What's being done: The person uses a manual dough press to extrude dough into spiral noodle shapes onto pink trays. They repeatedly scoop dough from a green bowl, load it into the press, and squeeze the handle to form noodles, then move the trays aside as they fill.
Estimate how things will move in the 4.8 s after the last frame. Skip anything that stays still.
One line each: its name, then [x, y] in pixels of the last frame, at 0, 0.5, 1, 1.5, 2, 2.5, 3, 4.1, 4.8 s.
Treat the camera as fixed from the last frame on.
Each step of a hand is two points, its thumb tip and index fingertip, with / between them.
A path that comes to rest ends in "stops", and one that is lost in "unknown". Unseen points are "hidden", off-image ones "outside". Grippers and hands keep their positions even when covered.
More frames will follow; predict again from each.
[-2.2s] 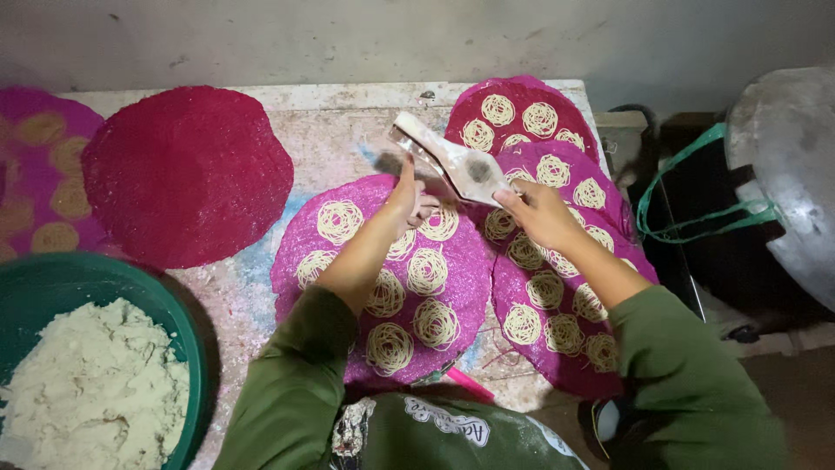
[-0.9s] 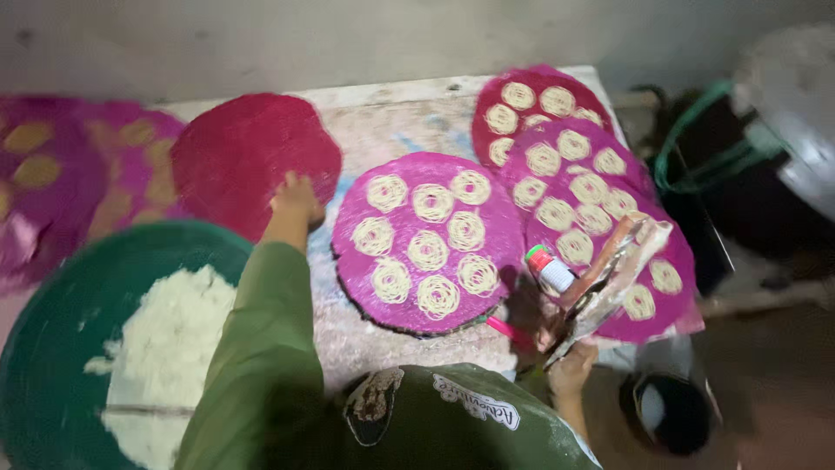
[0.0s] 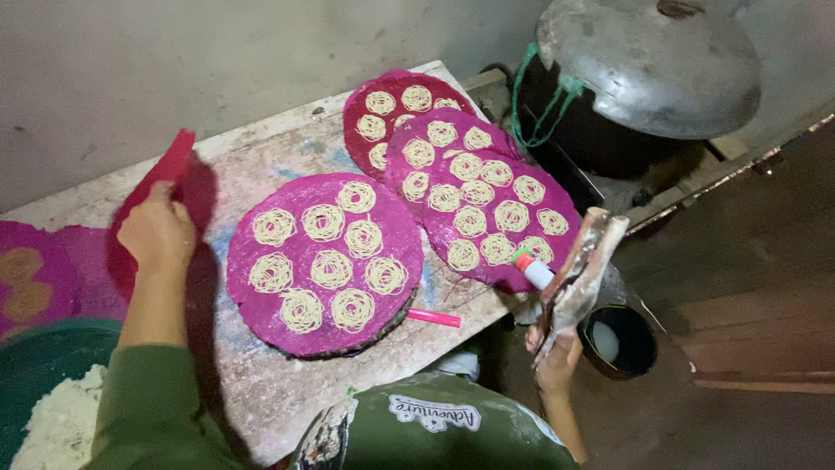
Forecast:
wooden dough press: [571, 287] [561, 256] [444, 271] outside outside outside outside outside outside
round red mesh mat: [163, 189] [318, 242] [330, 244] [326, 213] stops
long-handled spatula: outside outside outside outside outside outside [92, 449] outside outside
left hand: [178, 199]/[170, 180] [366, 285]/[376, 264] [408, 315]/[382, 265] outside/[228, 409] outside outside outside outside outside
right hand: [575, 333]/[544, 318] [573, 299]/[536, 289] [468, 323]/[459, 297] [261, 431]/[263, 395] outside [67, 469]/[62, 453] [121, 430]/[120, 422] outside outside

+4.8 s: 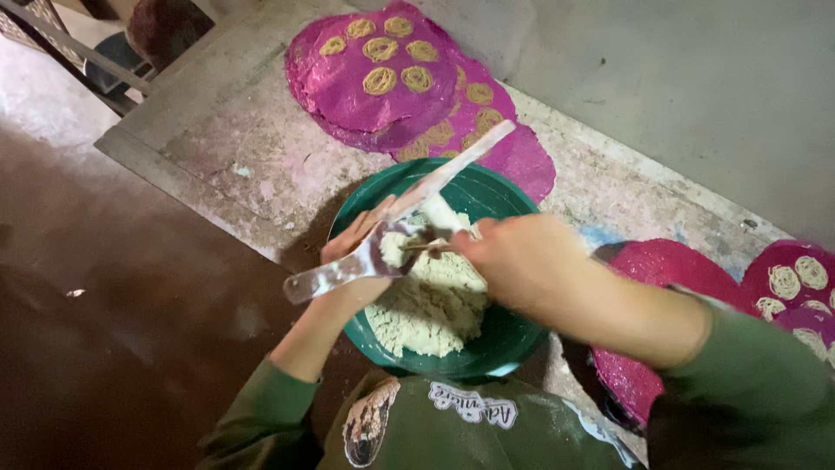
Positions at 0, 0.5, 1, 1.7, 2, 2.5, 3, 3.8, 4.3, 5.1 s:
wooden dough press: [389, 242] [378, 237] [362, 215] [537, 304] [655, 441] [771, 440] [781, 428] [741, 394] [729, 369] [822, 383]
long-handled spatula: [433, 244] [436, 238] [434, 237] [393, 308] stops
left hand: [405, 245]/[400, 202] [399, 246]/[389, 203] [379, 235]/[360, 197] [496, 360]/[512, 326] [614, 456]/[612, 415] outside/[729, 426] [692, 328]/[714, 328] [656, 287]/[679, 298] [649, 292]/[675, 312] [662, 365]/[671, 361]
right hand: [491, 266]/[461, 242] [506, 256]/[497, 246] [455, 261]/[442, 230] [647, 281]/[621, 202] outside/[815, 451] outside/[772, 459] outside [796, 430]/outside [793, 411]/[757, 421] outside/[793, 423]

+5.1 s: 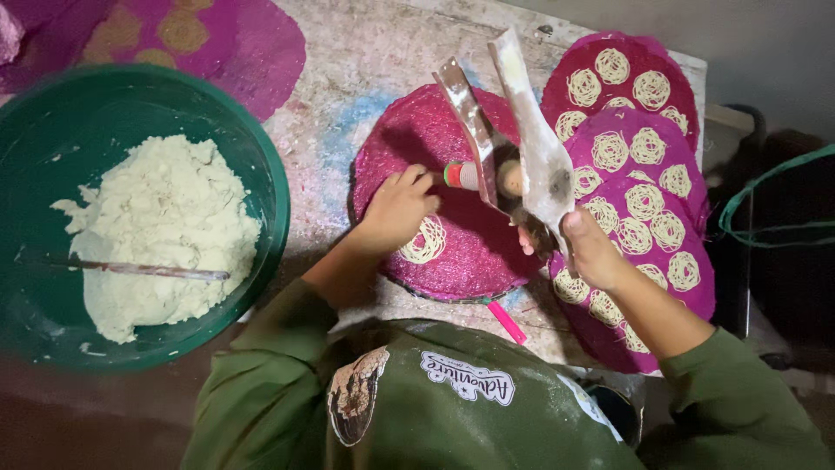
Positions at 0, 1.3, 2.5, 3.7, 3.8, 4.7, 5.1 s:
wooden dough press: [524, 176] [409, 130] [444, 121] [447, 62] [443, 64] [496, 74] [498, 79]
left hand: [423, 211]/[436, 203] [272, 55]/[312, 73] [318, 70]/[366, 58] outside/[364, 9] [333, 4]/[372, 7] outside/[428, 3] [413, 4]/[427, 28]
right hand: [579, 215]/[521, 224] [456, 144]/[471, 182] [494, 124]/[484, 168] [485, 72]/[493, 95] [483, 74]/[492, 99] [537, 88]/[537, 129] [540, 87]/[545, 122]

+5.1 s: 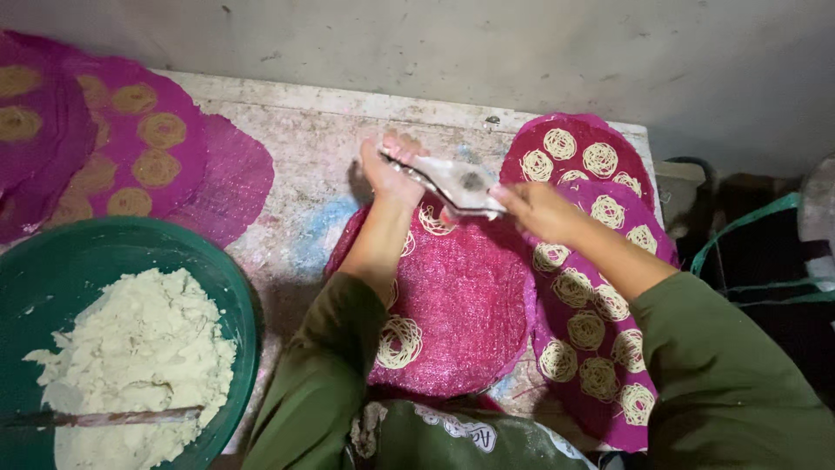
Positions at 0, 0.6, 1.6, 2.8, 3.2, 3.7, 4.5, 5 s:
wooden dough press: [457, 185] [463, 174] [358, 320] outside outside outside [17, 382] outside
long-handled spatula: [107, 418] [107, 418] [107, 418] [40, 408] [45, 412] [51, 416] outside outside
left hand: [371, 131]/[385, 150] [375, 119]/[394, 130] [393, 375]/[404, 340] outside outside outside [45, 413]/[17, 372] outside
right hand: [495, 191]/[507, 216] [498, 181]/[509, 202] [427, 382]/[457, 319] [85, 408]/[94, 389] [99, 331]/[104, 320] [92, 419]/[88, 406] outside outside

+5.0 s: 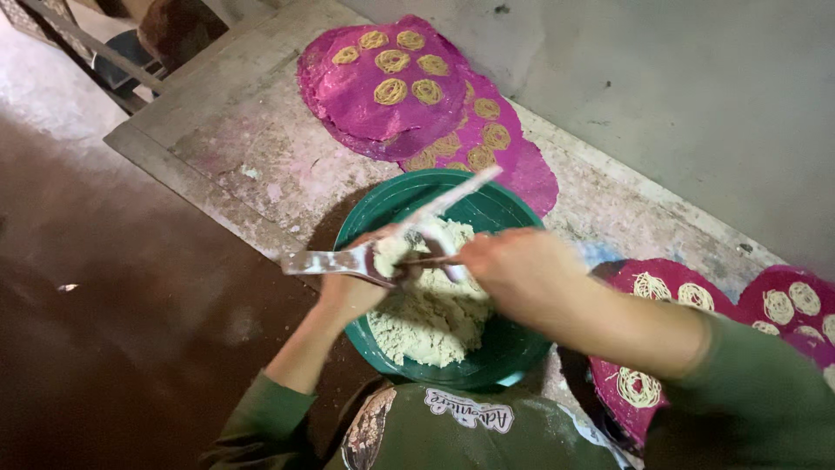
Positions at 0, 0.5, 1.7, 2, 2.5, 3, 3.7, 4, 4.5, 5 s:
wooden dough press: [389, 251] [381, 241] [376, 254] [377, 238] [367, 208] [348, 188] [638, 433] outside outside outside
long-handled spatula: [433, 261] [443, 255] [431, 252] [443, 256] [441, 248] [428, 241] [416, 340] stops
left hand: [409, 262]/[403, 230] [387, 262]/[397, 238] [400, 261]/[390, 213] [389, 250]/[391, 213] [388, 225]/[379, 192] [362, 230]/[359, 204] [614, 449]/[613, 392] outside [797, 463]/outside [711, 351]/[727, 375]
right hand: [484, 272]/[477, 264] [510, 275]/[499, 264] [498, 267]/[485, 248] [476, 269]/[464, 249] [458, 278]/[442, 248] [447, 272]/[438, 240] outside/[762, 341] outside outside outside

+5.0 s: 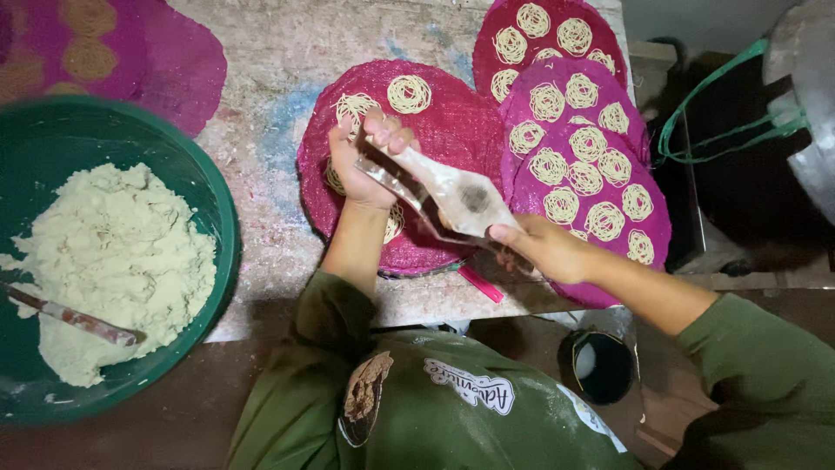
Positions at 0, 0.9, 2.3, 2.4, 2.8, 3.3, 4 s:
wooden dough press: [454, 202] [475, 180] [433, 121] [424, 124] [438, 111] [451, 110] [483, 163]
left hand: [345, 121]/[368, 136] [374, 103]/[420, 110] [320, 51]/[347, 75] [310, 51]/[339, 74] [328, 48]/[360, 59] [382, 123]/[385, 108] [397, 78]/[419, 111]
right hand: [498, 229]/[503, 257] [514, 208]/[508, 222] [470, 137]/[483, 160] [462, 140]/[468, 162] [479, 128]/[480, 134] [487, 136]/[485, 144] [526, 181]/[524, 205]

